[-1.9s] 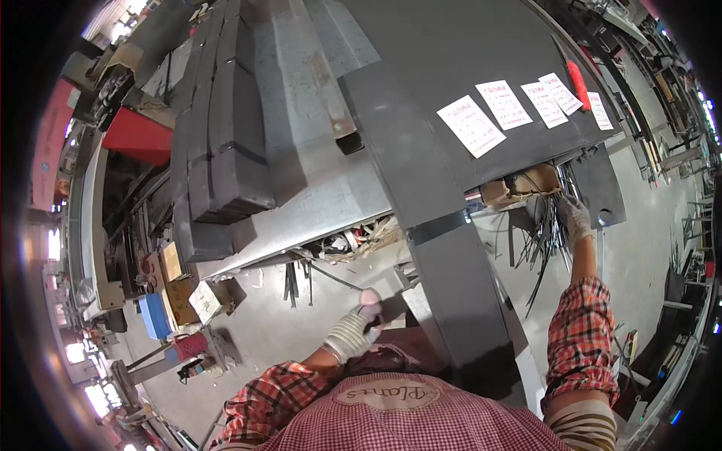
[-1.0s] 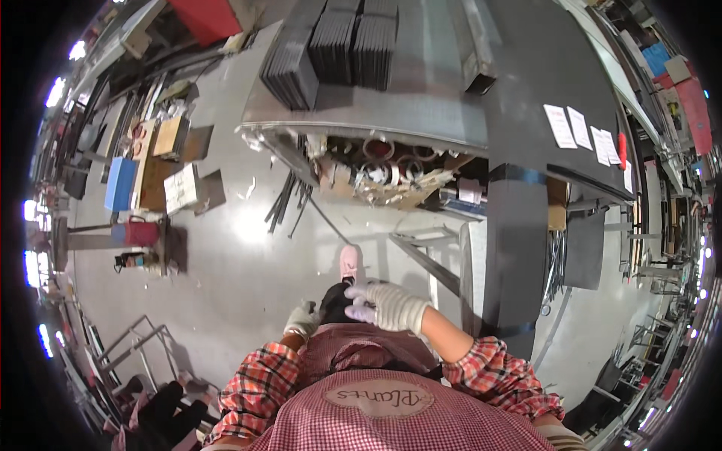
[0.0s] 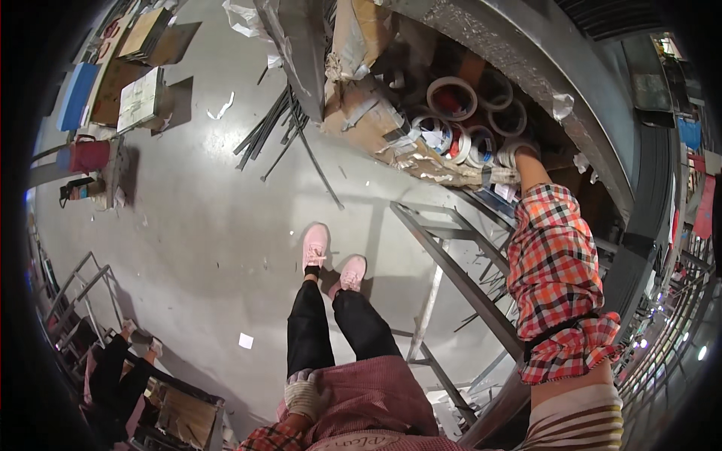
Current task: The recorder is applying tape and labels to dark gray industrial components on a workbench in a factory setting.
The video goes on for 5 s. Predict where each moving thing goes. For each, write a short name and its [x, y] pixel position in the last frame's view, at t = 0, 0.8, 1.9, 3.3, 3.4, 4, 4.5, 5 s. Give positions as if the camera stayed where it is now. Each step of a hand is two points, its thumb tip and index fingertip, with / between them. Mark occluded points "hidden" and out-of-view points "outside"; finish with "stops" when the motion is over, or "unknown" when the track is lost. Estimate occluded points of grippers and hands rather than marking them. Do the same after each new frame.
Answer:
black tape roll with blue core: hidden [473, 150] [565, 388] [593, 306] [613, 329] [626, 365] [624, 409] [604, 435]
black tape roll with blue core: hidden [460, 140] [440, 290] [487, 176] [496, 178] hidden hidden hidden
left hand: [332, 390]/[322, 372] [321, 369]/[310, 349] [410, 304]/[405, 283] [470, 190]/[448, 174] [477, 194]/[445, 187] unknown
right hand: [497, 158]/[504, 150] [457, 165]/[463, 159] [588, 393]/[589, 355] [606, 325]/[571, 320] [623, 333]/[601, 351] [620, 373]/[627, 379] [628, 410]/[632, 404] [606, 441]/[617, 420]

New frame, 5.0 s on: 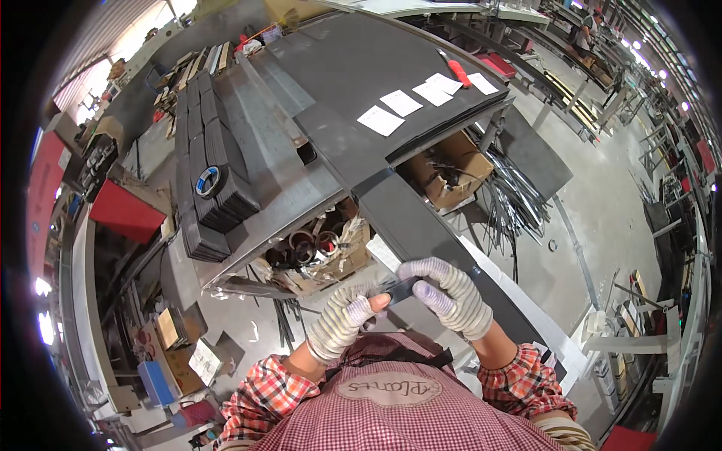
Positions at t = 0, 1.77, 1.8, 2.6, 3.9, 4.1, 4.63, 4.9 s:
black tape roll with blue core: [398, 289] [440, 200] [442, 202] [421, 184] [390, 174] [408, 163] [418, 195] [341, 232]
bundle of long dark gray strips: [417, 229] [406, 240] [407, 243] [420, 253] [434, 272] stops
left hand: [383, 295]/[387, 310] [387, 227]/[363, 221] [394, 239]/[370, 229] [360, 200]/[340, 203] [371, 188]/[375, 195] [355, 208]/[352, 209] [360, 224]/[376, 233] [340, 229]/[346, 237]
right hand: [421, 285]/[411, 269] [402, 198]/[416, 199] [408, 201]/[421, 201] [402, 189]/[408, 192] [404, 190]/[382, 154] [405, 167]/[391, 164] [399, 188]/[396, 196] [371, 226]/[381, 174]

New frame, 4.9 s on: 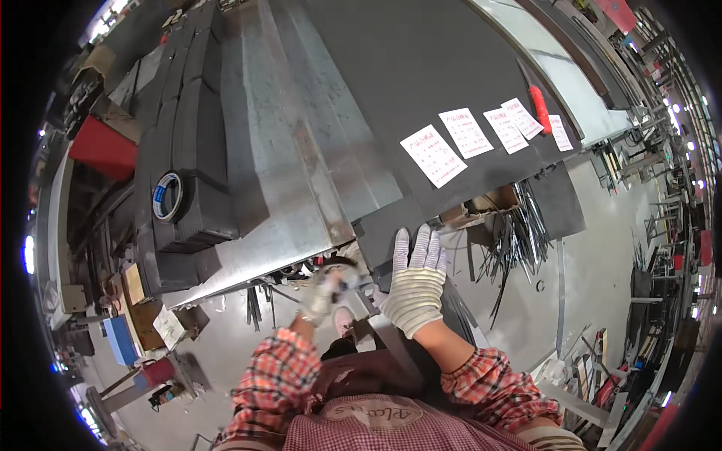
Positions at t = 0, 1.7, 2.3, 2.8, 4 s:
black tape roll with blue core: [337, 273] [492, 358] [490, 340] [500, 254] [442, 231]
bundle of long dark gray strips: [426, 327] [418, 305] [347, 176] [224, 123] [224, 123]
white paper label with red print: [433, 156] [433, 156] [433, 156] [433, 156] [414, 150]
left hand: [338, 272]/[342, 278] [461, 248]/[458, 226] [388, 273]/[418, 266] [314, 211]/[331, 179] [420, 150]/[410, 116]
right hand: [379, 290]/[410, 231] [459, 392]/[477, 350] [422, 361]/[455, 332] [486, 260]/[481, 264] [455, 195]/[441, 210]

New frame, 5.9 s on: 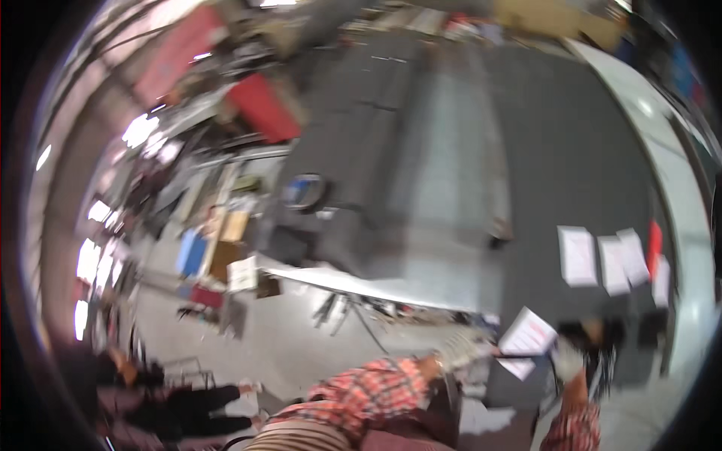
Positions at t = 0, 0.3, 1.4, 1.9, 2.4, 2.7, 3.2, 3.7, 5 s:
white paper label with red print: [525, 342] [515, 343] [524, 442] hidden hidden hidden hidden hidden hidden
left hand: [468, 356]/[476, 347] [488, 349]/[493, 354] outside/[558, 421] outside/[336, 445] outside outside outside unknown
right hand: [542, 347]/[544, 327] [512, 367]/[525, 329] [555, 397]/[561, 383] unknown

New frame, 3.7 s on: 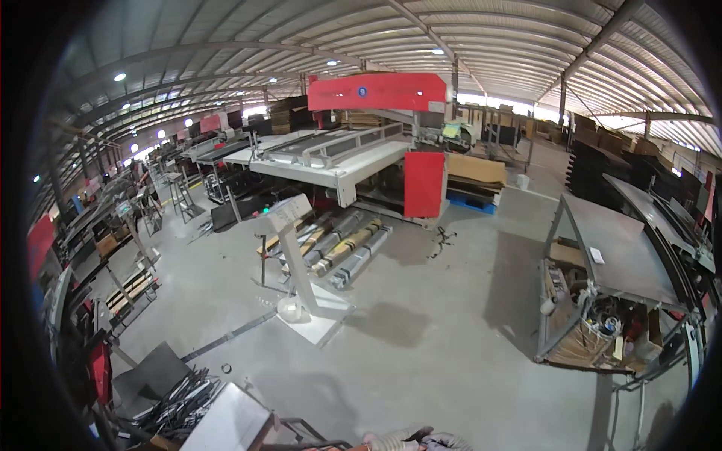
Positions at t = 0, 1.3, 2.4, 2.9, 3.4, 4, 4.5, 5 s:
left hand: [420, 445]/[429, 435] [238, 297]/[242, 297] [190, 275]/[192, 278] [200, 239]/[201, 240] [209, 254]/[209, 255] [215, 241]/[216, 239] [206, 270]/[209, 270] [211, 246]/[214, 247]
right hand: [434, 442]/[431, 439] [204, 192]/[197, 190] [229, 217]/[231, 218] [254, 258]/[256, 260] [238, 272]/[240, 276] [235, 268]/[234, 272] [239, 271]/[241, 276] [247, 257]/[244, 260]

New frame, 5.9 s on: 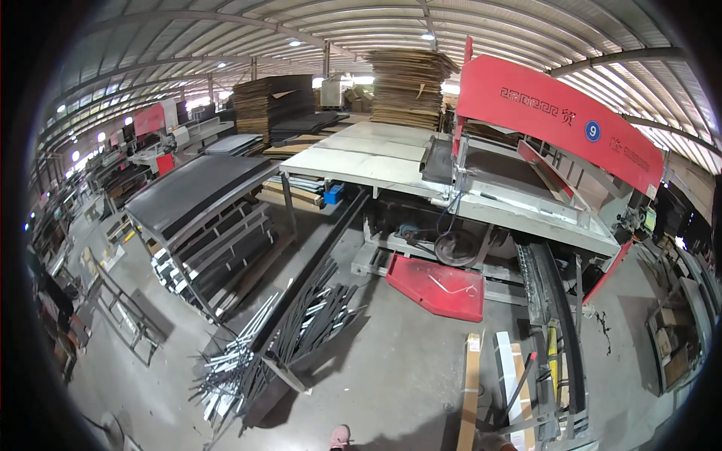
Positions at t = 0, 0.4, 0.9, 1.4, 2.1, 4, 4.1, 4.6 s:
black tape roll with blue core: [310, 433] [291, 390] [311, 362] [313, 303] hidden [273, 419] [314, 435] outside
thin dark scrap strip: hidden hidden hidden hidden [441, 197] [298, 426] [220, 335] hidden
left hand: [319, 442]/[321, 437] [294, 399]/[296, 394] [306, 356]/[312, 359] [314, 295]/[321, 288] [286, 351]/[295, 344] [284, 423]/[288, 421] [247, 377]/[244, 371] outside
right hand: [479, 438]/[476, 445] [430, 444]/[428, 447] [348, 314]/[354, 301] [394, 220]/[413, 217] [430, 207]/[440, 205] outside outside outside

